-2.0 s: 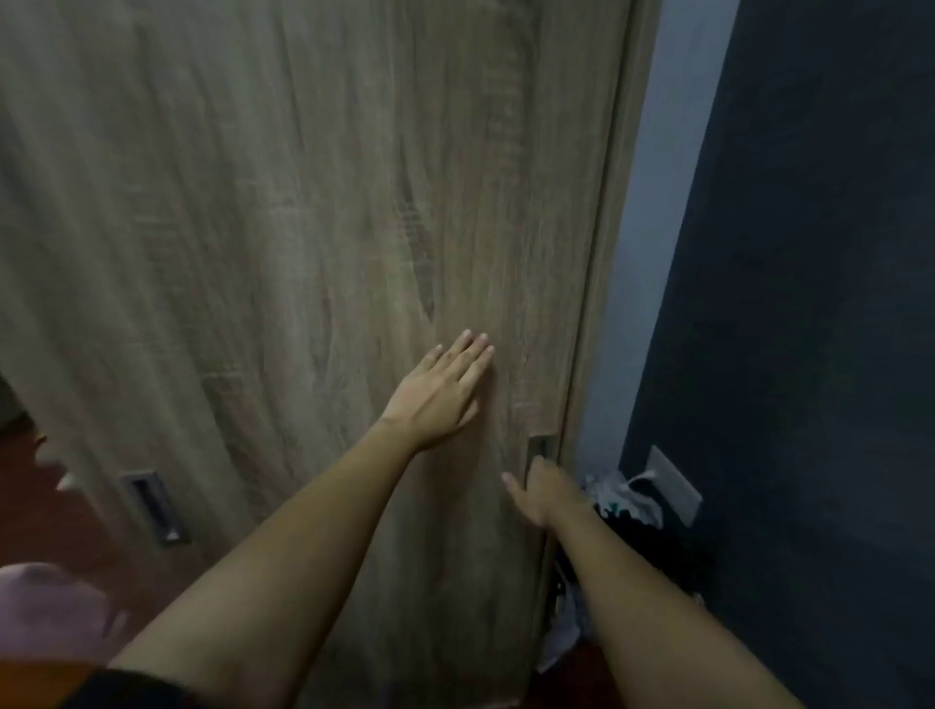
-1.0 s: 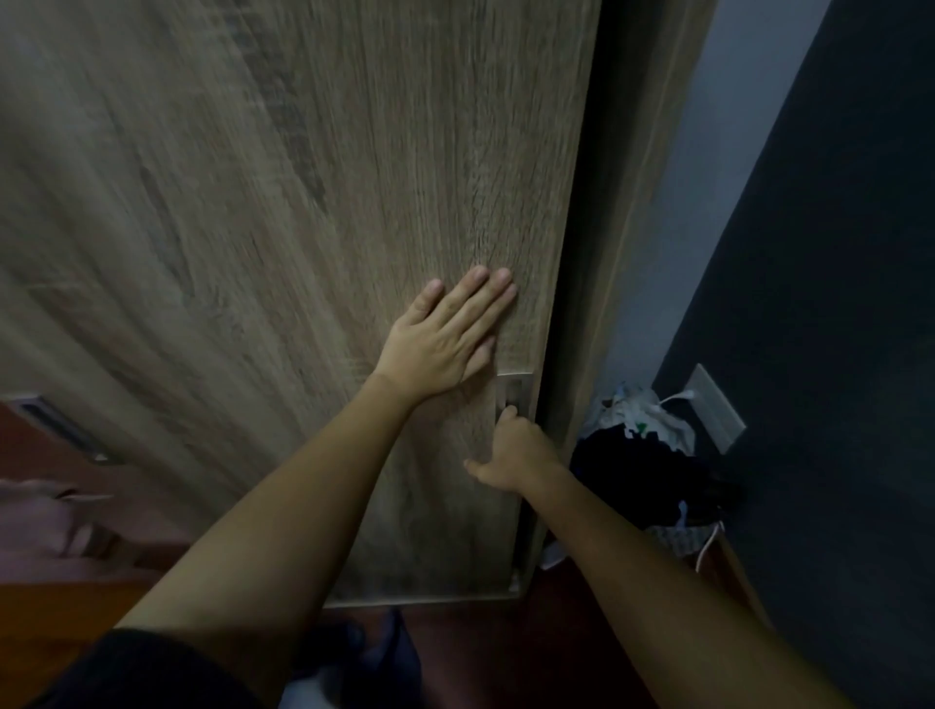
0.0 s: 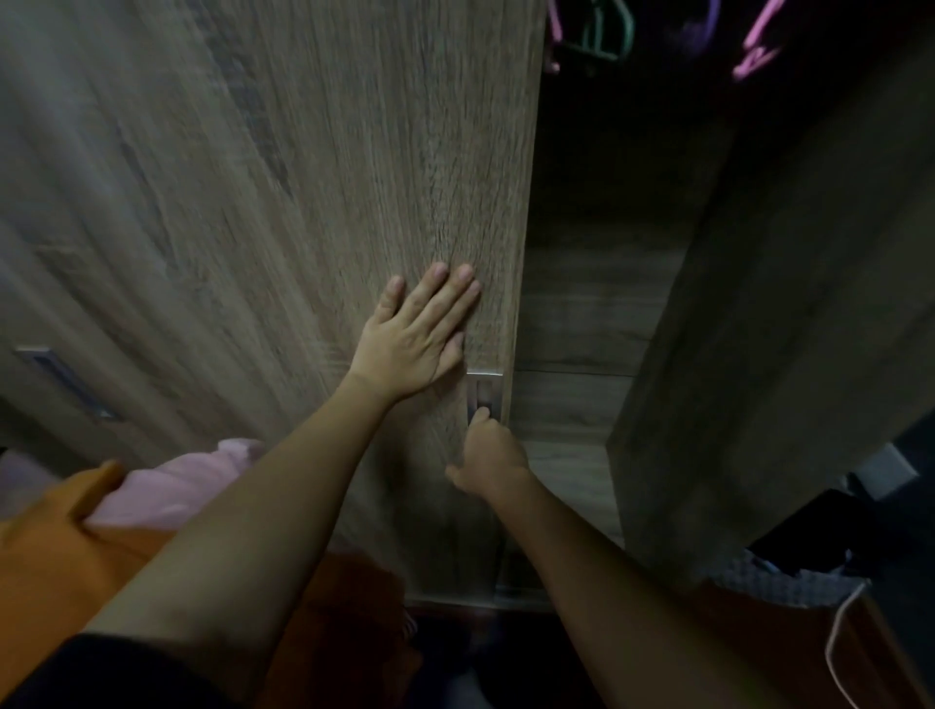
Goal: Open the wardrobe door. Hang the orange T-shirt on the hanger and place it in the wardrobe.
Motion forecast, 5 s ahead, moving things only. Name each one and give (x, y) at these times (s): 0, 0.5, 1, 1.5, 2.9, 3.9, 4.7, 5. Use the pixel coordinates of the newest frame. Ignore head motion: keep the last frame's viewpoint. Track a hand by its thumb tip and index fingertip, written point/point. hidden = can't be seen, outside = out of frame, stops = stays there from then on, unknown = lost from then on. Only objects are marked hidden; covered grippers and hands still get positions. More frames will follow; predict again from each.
wooden sliding wardrobe door: (263, 249) (149, 250) (96, 258) (79, 255) (9, 79) stops
orange T-shirt: (95, 570) (95, 570) (95, 570) (95, 570) outside (802, 578) (801, 591) (837, 561)
left hand: (462, 329)/(475, 278) (337, 325)/(330, 275) (279, 324)/(263, 272) (256, 355)/(248, 275) (47, 523)/(39, 432) (696, 118)/(687, 112) (682, 270)/(661, 237) (637, 141)/(647, 177)
right hand: (446, 461)/(486, 395) (342, 462)/(382, 402) (306, 458)/(329, 415) (294, 488)/(324, 434) outside (840, 318)/(757, 343) (741, 203)/(712, 220) (793, 312)/(756, 329)

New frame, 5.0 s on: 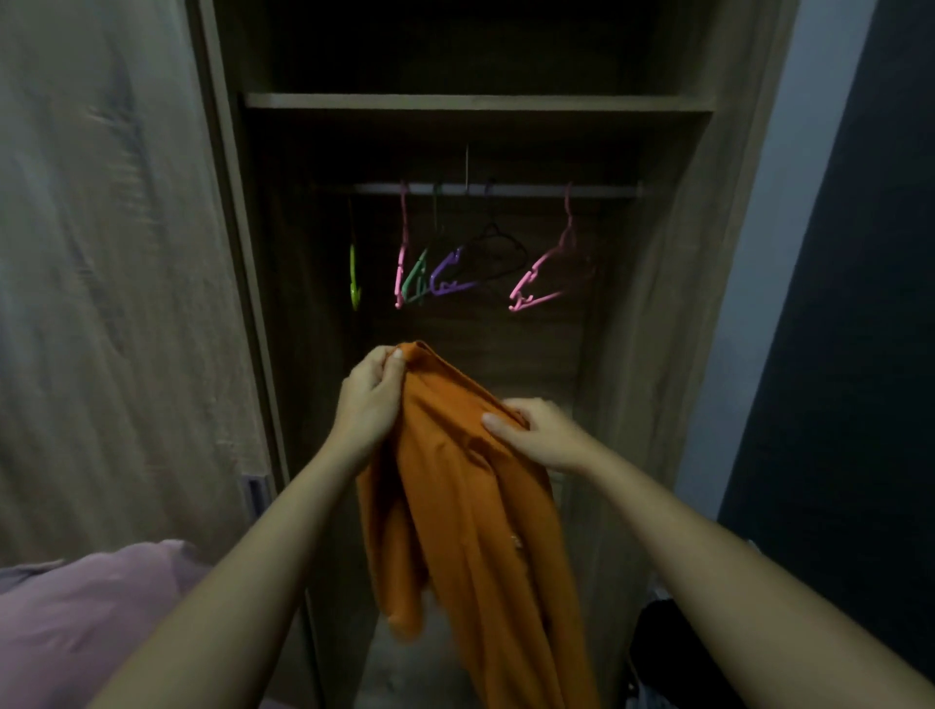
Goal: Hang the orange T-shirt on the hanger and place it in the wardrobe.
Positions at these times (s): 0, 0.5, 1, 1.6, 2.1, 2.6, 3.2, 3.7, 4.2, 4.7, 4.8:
orange T-shirt: (475, 526) (479, 550) (477, 536) (451, 546) (467, 562) (421, 570) (466, 466) (481, 414) (455, 452) (417, 530) (415, 531)
lime green hanger: (354, 273) (354, 273) (354, 273) (354, 273) (354, 273) (354, 273) (354, 273) (356, 258) (334, 280) (294, 401) (258, 398)
left hand: (398, 344)/(414, 357) (389, 383)/(404, 408) (373, 380)/(383, 376) (382, 402)/(377, 401) (368, 445)/(376, 417) (344, 425)/(363, 406) (338, 284)/(321, 268) (363, 266)/(349, 266) (330, 308)/(325, 310) (225, 425)/(221, 451) (176, 434)/(174, 457)
right hand: (479, 416)/(480, 428) (543, 427)/(543, 421) (557, 412)/(545, 419) (566, 416)/(544, 419) (534, 423)/(519, 408) (515, 432)/(487, 424) (474, 348)/(446, 326) (505, 313)/(478, 286) (476, 344)/(451, 318) (439, 411)/(430, 385) (437, 407)/(432, 378)

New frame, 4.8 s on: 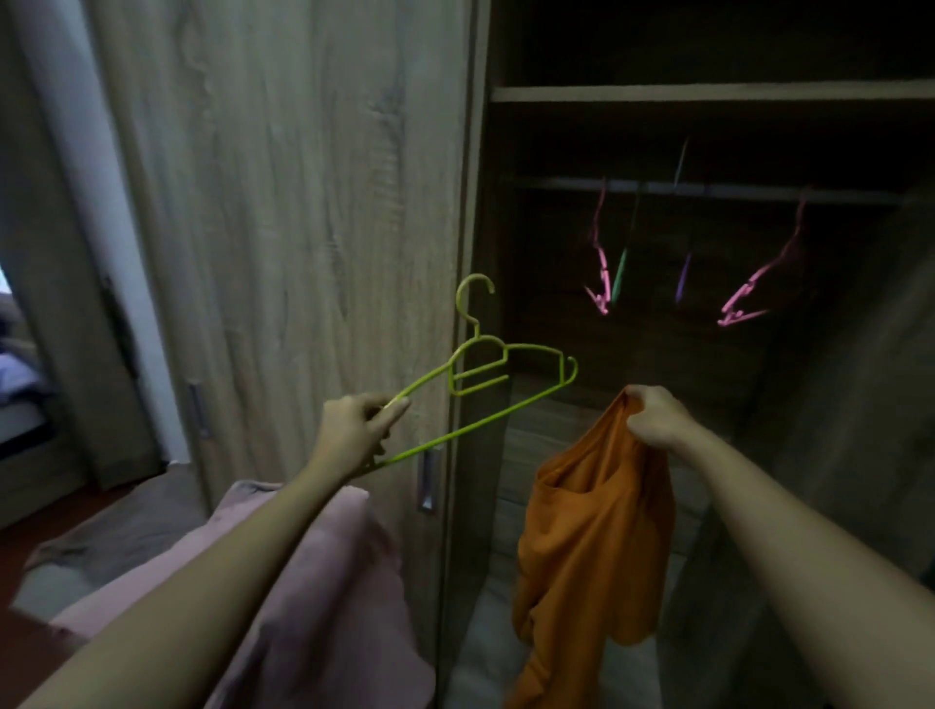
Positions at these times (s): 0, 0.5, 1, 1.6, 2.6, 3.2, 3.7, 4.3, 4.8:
orange T-shirt: (596, 541) (591, 528) (644, 525) (733, 511) (738, 506) (667, 518) (642, 497) (651, 494) (650, 505)
lime green hanger: (478, 380) (512, 410) (586, 389) (657, 348) (715, 376) (707, 395) (640, 362) (627, 365) (673, 371)
left hand: (406, 400)/(403, 421) (420, 424)/(424, 438) (487, 406)/(493, 416) (660, 441)/(650, 431) (611, 479)/(620, 434) (581, 381)/(574, 366) (556, 360)/(567, 355) (553, 368)/(564, 363) (594, 365)/(592, 360)
right hand: (637, 420)/(627, 387) (602, 409)/(577, 366) (641, 352)/(641, 357) (735, 310)/(733, 326) (794, 334)/(781, 355) (769, 374)/(763, 393) (792, 383)/(800, 370) (860, 351)/(834, 366) (783, 371)/(763, 388)

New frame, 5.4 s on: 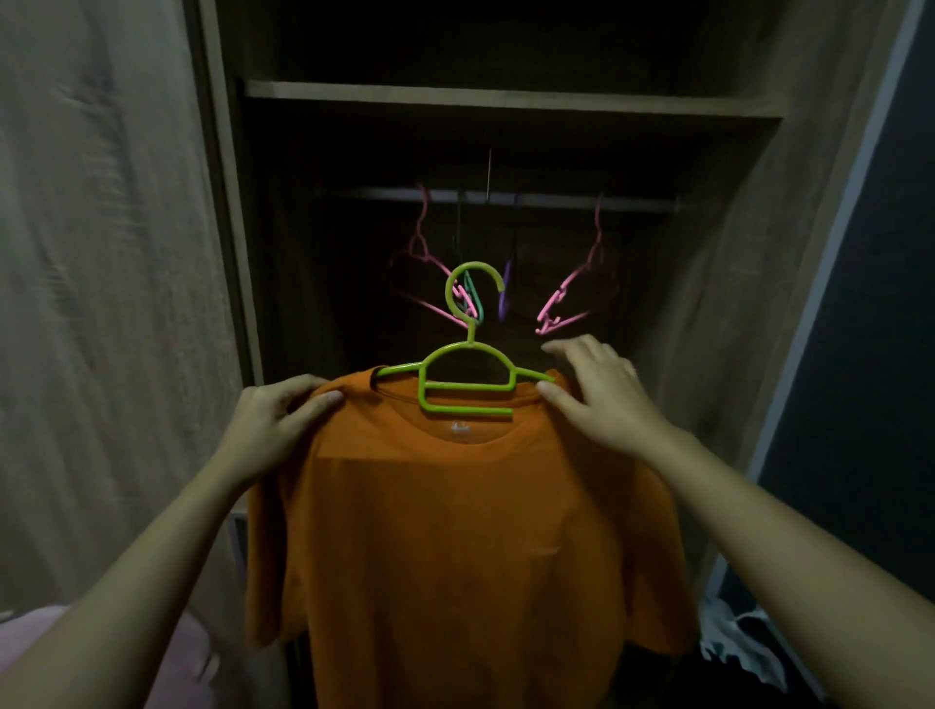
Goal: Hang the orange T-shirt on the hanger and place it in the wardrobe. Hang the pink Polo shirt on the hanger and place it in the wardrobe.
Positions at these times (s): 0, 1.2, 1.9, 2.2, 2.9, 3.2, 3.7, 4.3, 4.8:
orange T-shirt: (467, 548) (383, 391) (376, 368) (373, 394) (356, 374) stops
lime green hanger: (467, 384) (373, 254) (374, 243) (366, 245) hidden hidden hidden hidden hidden
pink polo shirt: (175, 665) (175, 665) (175, 665) (175, 665) (175, 665) (175, 665) outside outside outside
left hand: (339, 395)/(346, 391) (397, 333)/(373, 280) (401, 308)/(372, 264) (382, 322)/(340, 282) outside outside outside outside (3, 406)/outside
right hand: (538, 381)/(539, 353) (357, 260)/(368, 242) (359, 247)/(354, 252) (355, 214)/(355, 214) (70, 551)/(88, 539) (12, 610)/(50, 587) (6, 578)/(18, 574) outside (39, 435)/(76, 370)

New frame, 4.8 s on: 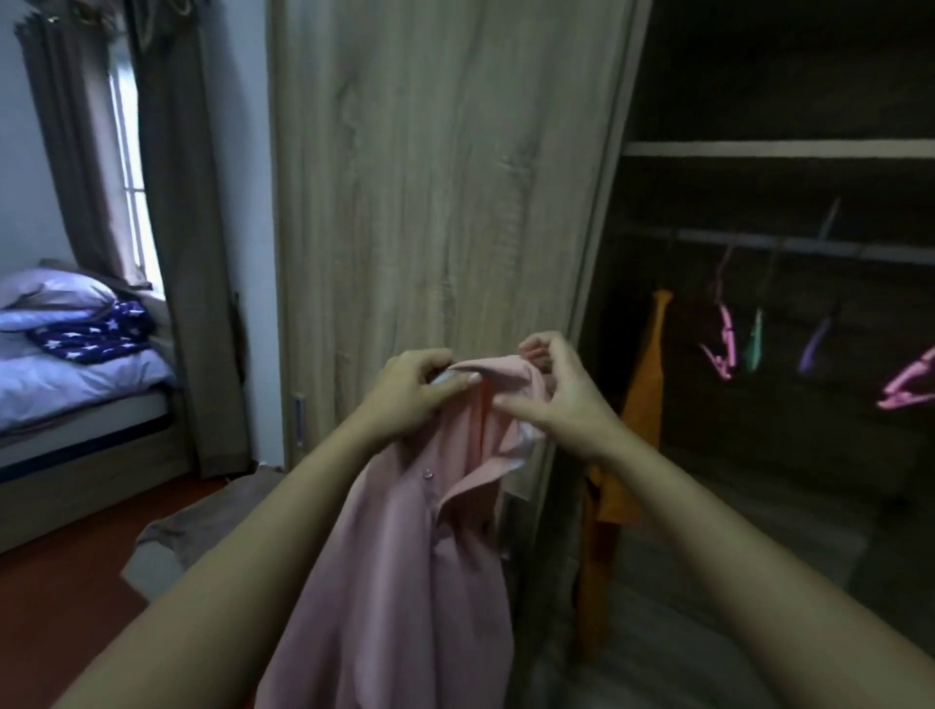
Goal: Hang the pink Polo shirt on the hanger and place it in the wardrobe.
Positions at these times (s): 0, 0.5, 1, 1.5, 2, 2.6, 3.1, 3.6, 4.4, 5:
pink polo shirt: (416, 556) (521, 582) (668, 601) (712, 688) (778, 706) (811, 671) (837, 675) (780, 604) (772, 648) (757, 651)
left hand: (481, 377)/(448, 396) (544, 452)/(522, 444) (547, 463)/(553, 469) (654, 474)/(646, 475) (678, 494)/(674, 499) (716, 479)/(733, 476) (757, 467)/(752, 484) (714, 397)/(738, 386) (694, 482)/(724, 463) (701, 507)/(693, 484)
right hand: (498, 401)/(514, 360) (643, 326)/(633, 303) (823, 402)/(783, 411) outside/(908, 544) outside outside outside outside outside outside/(921, 551)

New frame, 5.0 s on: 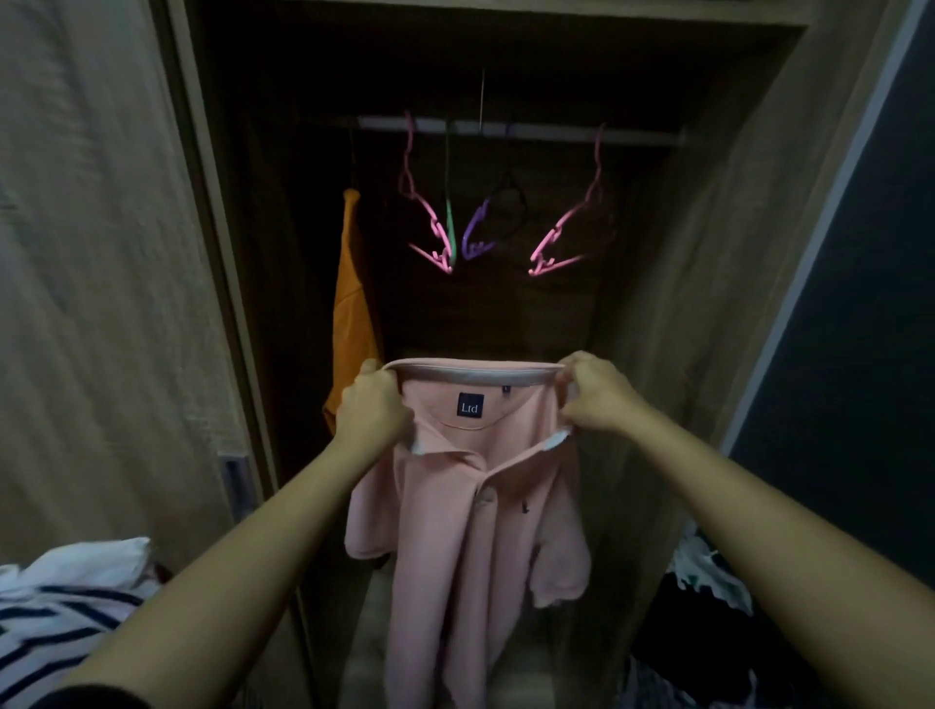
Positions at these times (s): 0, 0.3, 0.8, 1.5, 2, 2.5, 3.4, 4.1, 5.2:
pink polo shirt: (467, 512) (477, 478) (545, 436) (491, 430) (452, 528) (439, 529) (405, 574) (445, 570) (418, 561)
pink hanger: (427, 227) (427, 227) (430, 225) (405, 213) (350, 366) (274, 410) (348, 345) (456, 338) (451, 356)
left hand: (400, 406)/(394, 387) (404, 355)/(392, 351) (425, 200)/(425, 220) (412, 214)/(400, 203) (334, 395)/(335, 402) (176, 469)/(184, 477) (207, 399)/(198, 367) (271, 487)/(287, 463) (221, 422)/(236, 416)
right hand: (567, 414)/(558, 387) (576, 348)/(561, 343) (554, 288)/(548, 281) (538, 305)/(529, 295) (479, 393)/(475, 382) (488, 383)/(481, 353) (351, 327)/(416, 336) (474, 340)/(520, 360) (460, 358)/(521, 380)

